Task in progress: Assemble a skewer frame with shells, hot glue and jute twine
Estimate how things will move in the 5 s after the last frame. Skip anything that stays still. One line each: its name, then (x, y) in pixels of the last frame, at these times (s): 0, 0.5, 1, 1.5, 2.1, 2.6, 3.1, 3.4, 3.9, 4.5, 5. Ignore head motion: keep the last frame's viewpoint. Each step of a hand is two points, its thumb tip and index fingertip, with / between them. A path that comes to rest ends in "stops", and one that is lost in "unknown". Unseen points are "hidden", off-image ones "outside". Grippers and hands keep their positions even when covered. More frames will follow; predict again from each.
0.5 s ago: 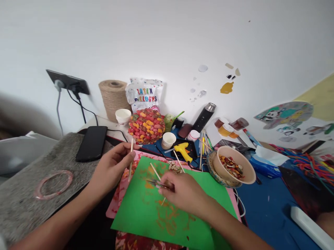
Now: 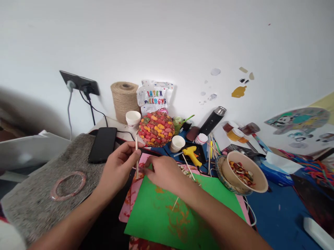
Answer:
wooden stick: (137, 158) (150, 171) (152, 182) (159, 183) (162, 184) stops
white paper cup: (133, 119) (133, 119) (133, 119) (133, 119) (133, 119) (134, 119) (148, 97) (201, 125) (198, 156) (203, 131) (201, 124)
pink thread snips: (144, 169) (140, 167) (136, 166) stops
left hand: (142, 149)/(142, 147) (157, 165)/(159, 161) (154, 174)/(157, 158) (161, 177)/(167, 161) (127, 108)/(124, 103) (134, 124)/(131, 122) (150, 107)/(140, 102) (196, 131)/(190, 130) (188, 159)/(188, 159) (193, 146)/(203, 128) (149, 148)/(165, 133)
right hand: (142, 169)/(146, 168) (166, 182)/(169, 181) (173, 176)/(173, 180) (173, 177)/(173, 181) (166, 195)/(166, 201) (159, 216)/(158, 217) (160, 216)/(159, 216) (177, 208)/(176, 213) (209, 169)/(204, 159) (204, 139)/(202, 137) (201, 125)/(201, 123)

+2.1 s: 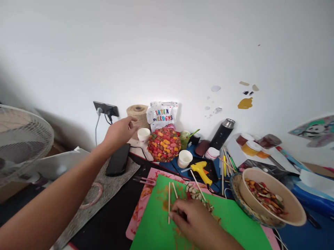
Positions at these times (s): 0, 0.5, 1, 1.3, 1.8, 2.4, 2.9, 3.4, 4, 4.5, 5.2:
white paper cup: (144, 135) (144, 135) (150, 119) (203, 140) (205, 172) (210, 145) (209, 137) stops
left hand: (138, 126)/(136, 122) (144, 140)/(142, 138) (151, 127)/(144, 123) (197, 146)/(192, 144) (194, 175)/(193, 175) (193, 161)/(202, 143) (152, 162)/(165, 148) (144, 148)/(150, 139) (143, 119)/(139, 109) (135, 117)/(136, 110) (130, 118)/(132, 107)
right hand: (172, 214)/(172, 220) (165, 238)/(164, 239) (165, 238)/(165, 238) (183, 231)/(182, 237) (215, 186)/(210, 175) (211, 153)/(209, 151) (209, 139)/(209, 136) (203, 150)/(200, 152) (184, 195)/(180, 204) (177, 199)/(175, 209) (169, 206)/(169, 218)

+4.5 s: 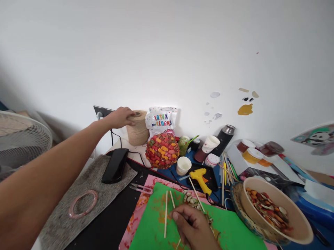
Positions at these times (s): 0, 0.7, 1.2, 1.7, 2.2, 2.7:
jute twine strand: hidden hidden hidden (122, 136) (134, 198) (145, 174)
left hand: (134, 122)/(136, 115) (129, 123)/(132, 112) (121, 142)/(124, 142) (124, 137)/(121, 140) (141, 182)/(141, 184) (133, 155)/(133, 156)
right hand: (173, 211)/(172, 221) (164, 219)/(165, 230) unknown

